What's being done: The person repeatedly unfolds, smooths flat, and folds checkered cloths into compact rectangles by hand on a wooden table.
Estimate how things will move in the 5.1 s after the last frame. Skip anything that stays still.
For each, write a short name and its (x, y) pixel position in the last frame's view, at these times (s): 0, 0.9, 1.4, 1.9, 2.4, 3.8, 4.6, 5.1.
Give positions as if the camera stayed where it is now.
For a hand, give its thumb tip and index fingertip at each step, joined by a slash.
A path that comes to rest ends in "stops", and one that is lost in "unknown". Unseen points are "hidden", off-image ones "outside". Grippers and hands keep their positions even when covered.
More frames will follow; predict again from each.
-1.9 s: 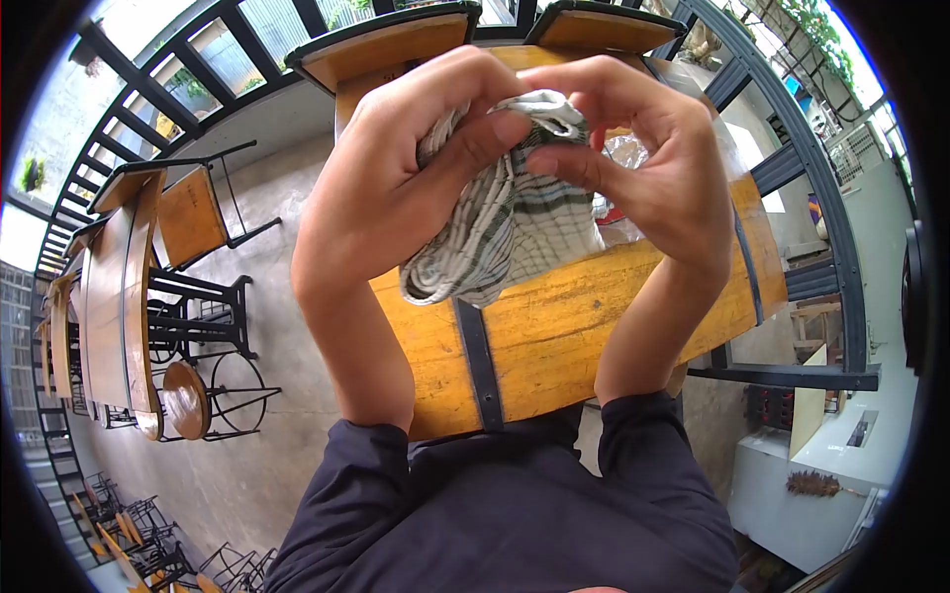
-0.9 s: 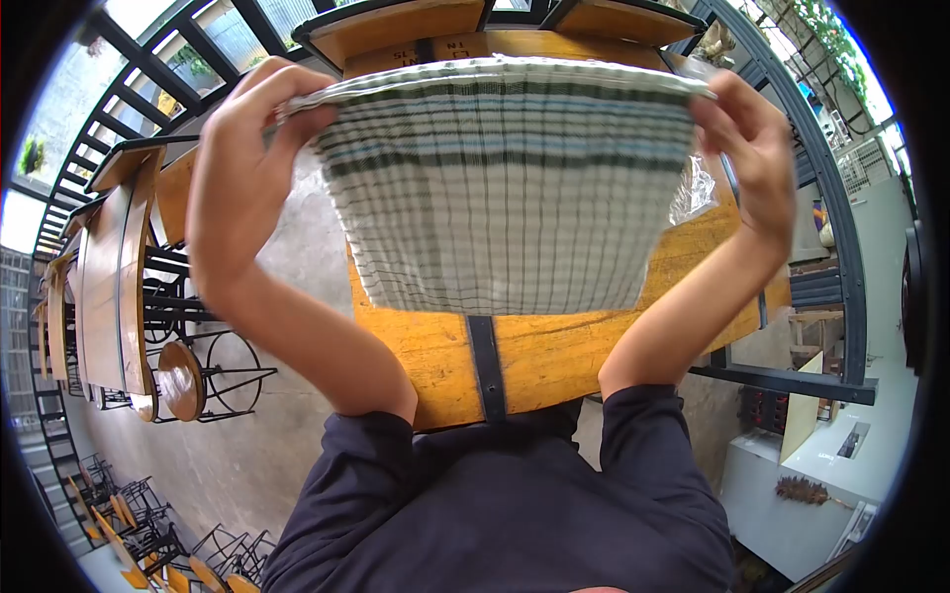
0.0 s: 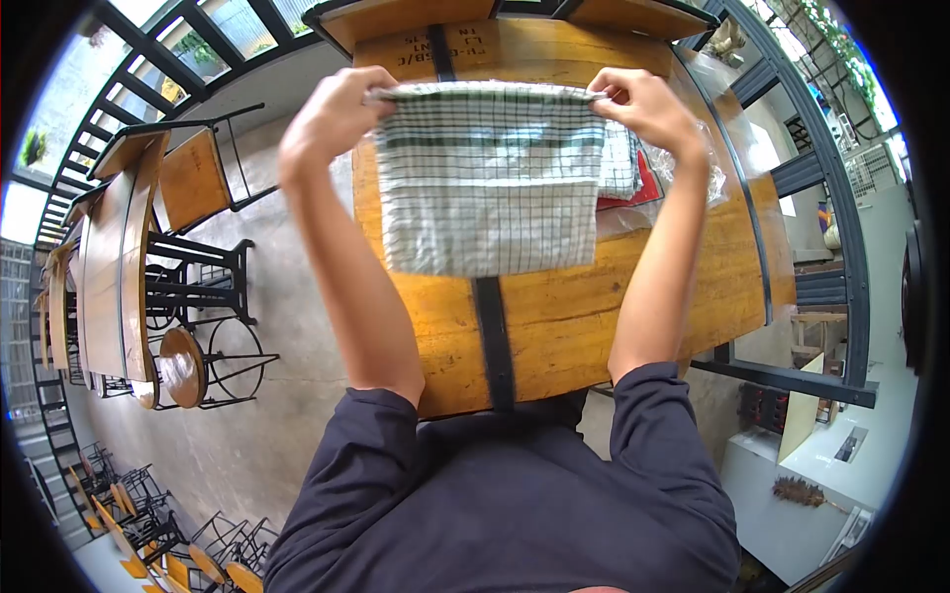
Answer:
green and white checkered cloth: (490, 178) (479, 203) (476, 223) (479, 238) (478, 243) (490, 323) (507, 311) (533, 347)
left hand: (392, 109)/(392, 90) (394, 218)/(390, 203) (389, 257)/(395, 250) (410, 291)/(415, 276) (483, 290)/(454, 226) (412, 311)/(388, 268) (437, 284)/(417, 302) (518, 348)/(497, 318)
right hand: (591, 110)/(591, 99) (571, 226)/(568, 216) (580, 254)/(578, 245) (581, 237)/(581, 240) (474, 279)/(485, 214) (548, 306)/(583, 266) (599, 280)/(588, 275) (555, 328)/(564, 315)

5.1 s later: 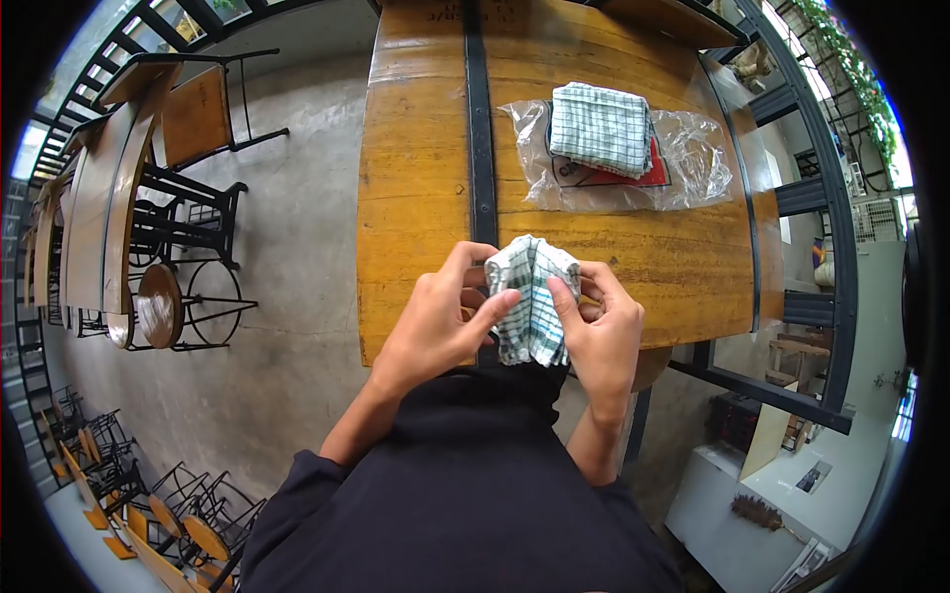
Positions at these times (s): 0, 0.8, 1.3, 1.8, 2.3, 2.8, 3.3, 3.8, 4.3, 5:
green and white checkered cloth: (531, 296) (543, 260) (527, 296) (515, 286) (542, 264) (534, 266) (528, 297) (515, 297) (508, 312) (492, 233)
left hand: (516, 294)/(497, 262) (508, 313)/(547, 269) (474, 271)/(488, 240) (517, 284)/(499, 248) (522, 297)/(500, 220) (487, 276)/(490, 225) (490, 315)/(507, 271) (510, 289)/(510, 263) (492, 272)/(505, 264) (450, 196)/(451, 203)
right hand: (556, 279)/(565, 269) (539, 288)/(565, 263) (581, 272)/(571, 251) (545, 273)/(548, 260) (579, 253)/(564, 245) (570, 258)/(562, 247) (564, 279)/(565, 257) (526, 325)/(549, 269) (536, 305)/(543, 288) (528, 256)/(531, 234)

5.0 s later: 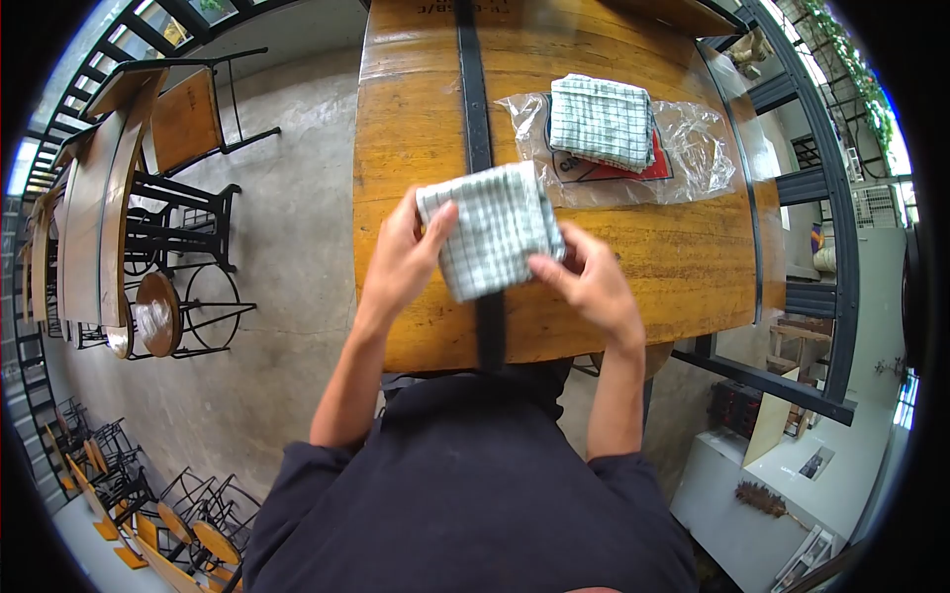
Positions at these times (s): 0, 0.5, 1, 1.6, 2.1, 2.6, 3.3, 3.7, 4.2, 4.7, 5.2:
green and white checkered cloth: (491, 230) (518, 46) (518, 46) (518, 46) (518, 46) (518, 46) (518, 46) (518, 46) (518, 46) (518, 46) hidden
green and white checkered cloth: (600, 120) (600, 120) (600, 120) (600, 120) (600, 120) (600, 120) (600, 120) (600, 120) (604, 125) (672, 52) (677, 22)
left hand: (449, 199)/(450, 205) outside unknown
right hand: (532, 259)/(533, 234) outside (866, 407)/(887, 285) unknown

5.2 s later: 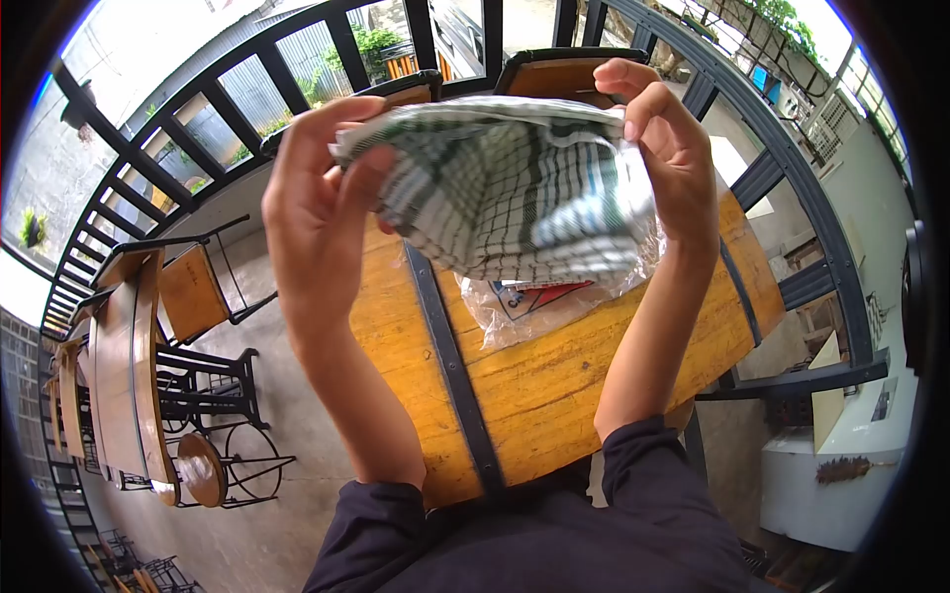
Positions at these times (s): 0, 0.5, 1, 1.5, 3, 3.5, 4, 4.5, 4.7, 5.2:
green and white checkered cloth: (505, 190) (463, 236) (481, 253) (481, 258) (474, 218) (461, 204) (417, 226) (525, 219) (524, 221) (444, 228)
left hand: (389, 148)/(375, 106) (459, 159)/(460, 114) (454, 173)/(476, 128) (507, 187)/(477, 129) (209, 207)/(216, 180) (234, 180)/(211, 175) (209, 200)/(191, 190) (174, 239)/(176, 216) (183, 234)/(183, 211) (239, 219)/(225, 193)
right hand: (607, 141)/(624, 137) (506, 192)/(510, 160) (489, 189)/(516, 159) (493, 172)/(494, 163) (742, 121)/(728, 114) (745, 132)/(737, 129) (767, 158)/(753, 146) (755, 157)/(758, 153) (748, 161)/(750, 153) (772, 158)/(759, 148)

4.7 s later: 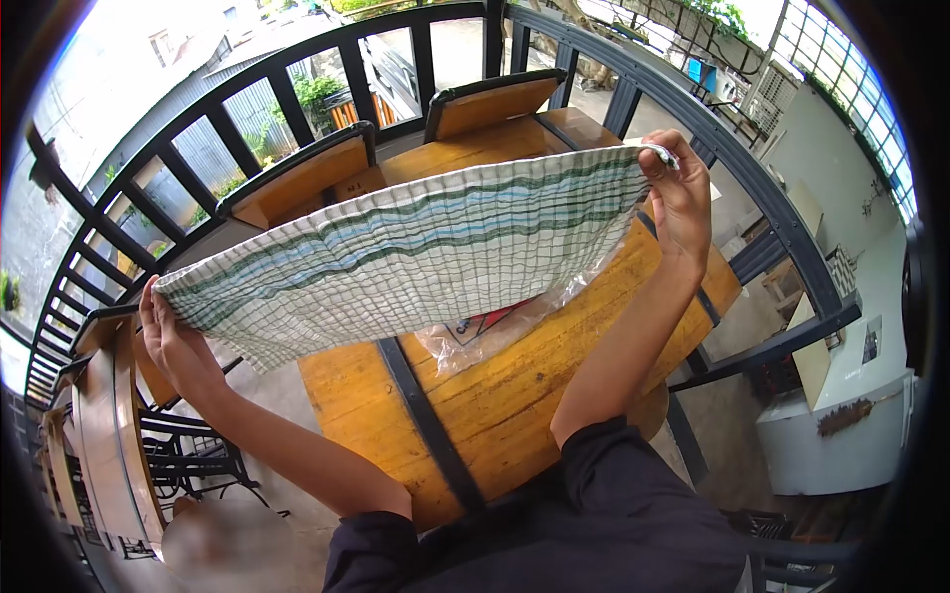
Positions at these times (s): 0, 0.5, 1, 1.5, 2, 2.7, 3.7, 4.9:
green and white checkered cloth: (438, 252) (385, 264) (357, 338) (426, 293) (402, 297) (417, 316) (414, 326) (404, 323)
left hand: (156, 296)/(153, 275) (204, 279)/(189, 257) (173, 328)/(171, 313) (275, 278)/(273, 272) (327, 240)/(313, 218) (390, 233)/(381, 210) (396, 250)/(389, 224) (376, 244)/(385, 211)
right hand: (646, 152)/(650, 145) (683, 143)/(672, 137) (703, 202)/(698, 199) (574, 192)/(576, 186) (499, 189)/(486, 178) (426, 251)/(409, 231) (410, 243)/(409, 216) (404, 259)/(403, 224)

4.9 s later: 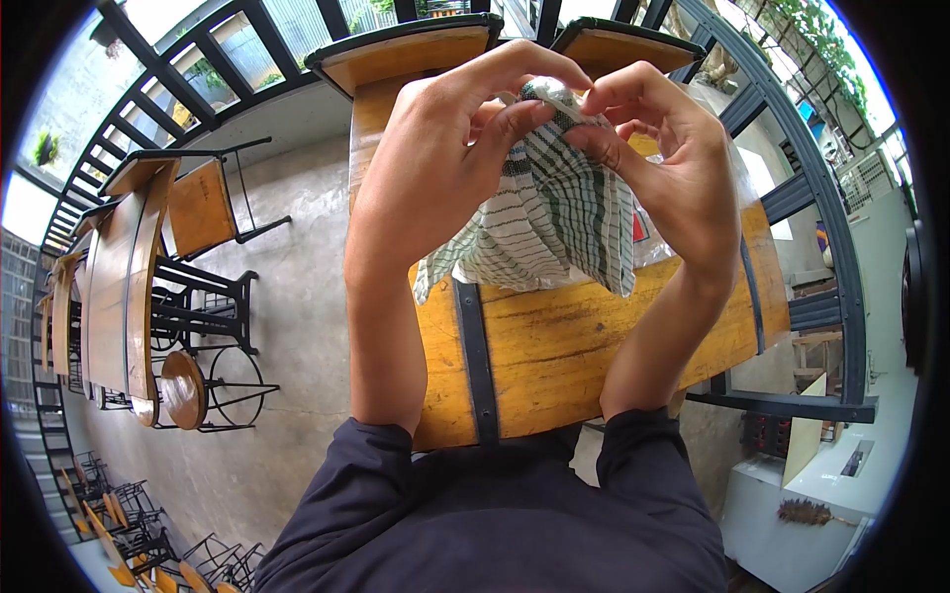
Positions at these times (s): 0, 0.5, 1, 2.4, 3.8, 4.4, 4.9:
green and white checkered cloth: (542, 208) (542, 218) (545, 218) (584, 200) (678, 199) (705, 205) (704, 207)
left hand: (543, 109)/(567, 79) (546, 123)/(546, 101) (518, 126)/(546, 114) (505, 158)/(526, 121) (572, 203)/(577, 178) (584, 200)/(589, 185) (570, 139)/(573, 121)
right hand: (571, 137)/(580, 101) (576, 137)/(569, 119) (573, 141)/(571, 131) (613, 112)/(619, 92) (779, 110)/(771, 103) (801, 137)/(793, 111) (830, 164)/(807, 142)

